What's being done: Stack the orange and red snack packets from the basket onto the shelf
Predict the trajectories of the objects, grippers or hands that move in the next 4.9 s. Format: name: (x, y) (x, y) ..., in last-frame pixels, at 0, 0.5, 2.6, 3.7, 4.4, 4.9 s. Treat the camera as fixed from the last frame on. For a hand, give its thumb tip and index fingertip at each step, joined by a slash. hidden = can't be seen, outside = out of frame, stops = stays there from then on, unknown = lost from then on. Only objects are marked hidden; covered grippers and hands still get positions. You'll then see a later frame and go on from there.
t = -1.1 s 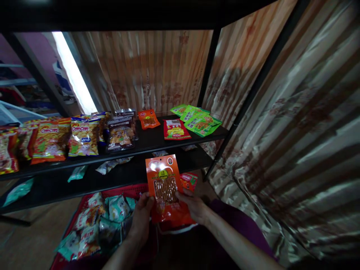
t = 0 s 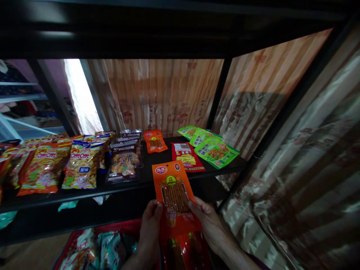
orange spicy-strip snack packet: (174, 197) (176, 191) (154, 143) stops
left hand: (165, 203)/(163, 207) (173, 209)/(171, 209) unknown
right hand: (189, 201)/(182, 199) (190, 196)/(184, 194) (163, 145)/(164, 144) (162, 146)/(164, 141) (162, 149)/(165, 143) (164, 148)/(165, 145)

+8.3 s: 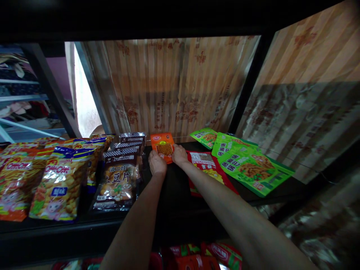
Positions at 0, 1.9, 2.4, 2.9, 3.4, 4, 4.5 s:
orange spicy-strip snack packet: (189, 264) (189, 264) (189, 264) outside outside outside outside

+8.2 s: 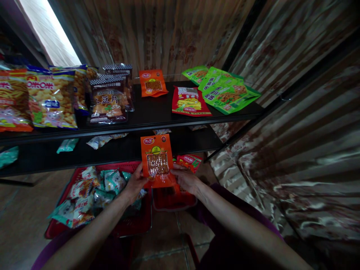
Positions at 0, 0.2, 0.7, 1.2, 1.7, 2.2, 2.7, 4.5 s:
orange spicy-strip snack packet: (157, 161) (157, 160) (153, 159) (148, 172) (156, 177) (158, 172) (154, 169) (162, 162)
left hand: (154, 178)/(150, 161) (155, 176)/(149, 161) (152, 170)/(151, 159) (146, 169)/(148, 166) (149, 172)/(152, 171) (150, 170)/(151, 168) (145, 166)/(149, 163) (147, 170)/(148, 166)
right hand: (170, 171)/(167, 165) (169, 170)/(168, 166) (165, 173)/(158, 169) (161, 172)/(156, 166) (167, 161)/(166, 161) (170, 159)/(170, 158) (168, 165)/(166, 162) (169, 168)/(167, 166)

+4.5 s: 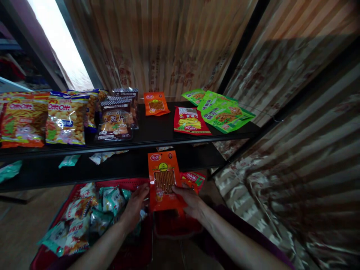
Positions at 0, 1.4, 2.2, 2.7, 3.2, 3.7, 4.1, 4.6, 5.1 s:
orange spicy-strip snack packet: (165, 180) (159, 176) (159, 175) (160, 190) (161, 214) (168, 228) (170, 225) (172, 218) (172, 220)
left hand: (149, 188)/(150, 184) (153, 193)/(152, 183) (155, 198)/(154, 182) (155, 206)/(154, 197) (159, 232)/(155, 227) (164, 251)/(160, 241) (160, 252)/(159, 234) (165, 252)/(164, 229) (162, 252)/(163, 232)
right hand: (171, 186)/(170, 185) (171, 199)/(167, 178) (171, 198)/(167, 182) (170, 209)/(164, 197) unknown

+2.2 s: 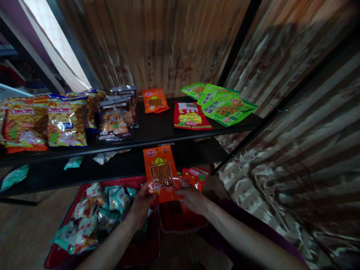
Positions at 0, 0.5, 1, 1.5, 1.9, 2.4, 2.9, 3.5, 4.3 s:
orange spicy-strip snack packet: (161, 174) (163, 189) (166, 213) (173, 226) (175, 223) (176, 216) (177, 218) (180, 185) (167, 109)
left hand: (159, 196)/(157, 182) (159, 205)/(158, 196) (165, 231)/(161, 226) (170, 249)/(167, 239) (166, 250)/(165, 232) (171, 250)/(169, 227) (168, 249)/(168, 230) (171, 215)/(171, 200) (162, 125)/(162, 119)
right hand: (175, 196)/(170, 181) (175, 207)/(168, 196) unknown

